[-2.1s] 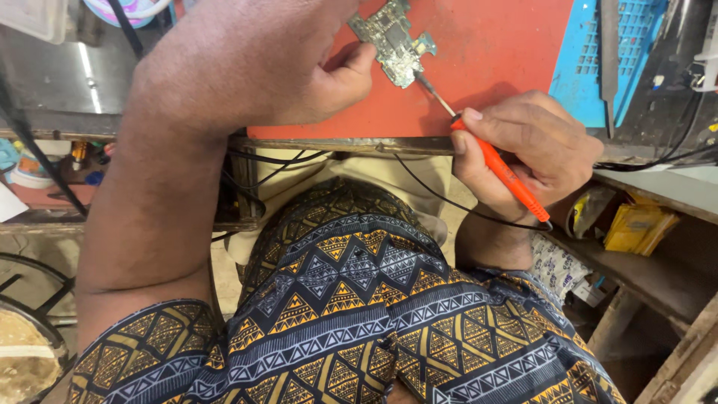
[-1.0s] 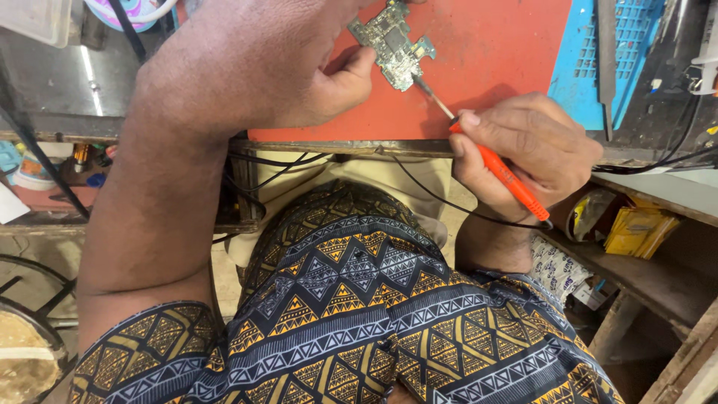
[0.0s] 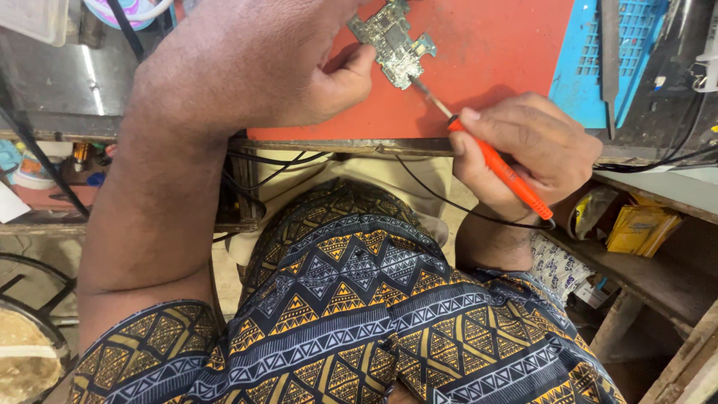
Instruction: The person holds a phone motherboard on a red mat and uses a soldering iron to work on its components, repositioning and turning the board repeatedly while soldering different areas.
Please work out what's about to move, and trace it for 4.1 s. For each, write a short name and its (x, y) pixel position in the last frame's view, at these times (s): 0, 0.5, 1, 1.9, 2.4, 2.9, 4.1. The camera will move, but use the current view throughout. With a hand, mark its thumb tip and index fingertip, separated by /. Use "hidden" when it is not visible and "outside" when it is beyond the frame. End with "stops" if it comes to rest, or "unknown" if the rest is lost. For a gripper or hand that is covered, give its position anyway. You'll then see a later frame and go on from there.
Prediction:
orange-handled soldering iron: (488, 155) (491, 154) (479, 157) (475, 149) (473, 149) (482, 143) (479, 140)
right hand: (451, 130)/(469, 115) (456, 123)/(471, 107) (452, 125)/(469, 113) (448, 124)/(464, 109) (444, 125)/(460, 105) (449, 123)/(461, 104) (448, 114)/(463, 95)

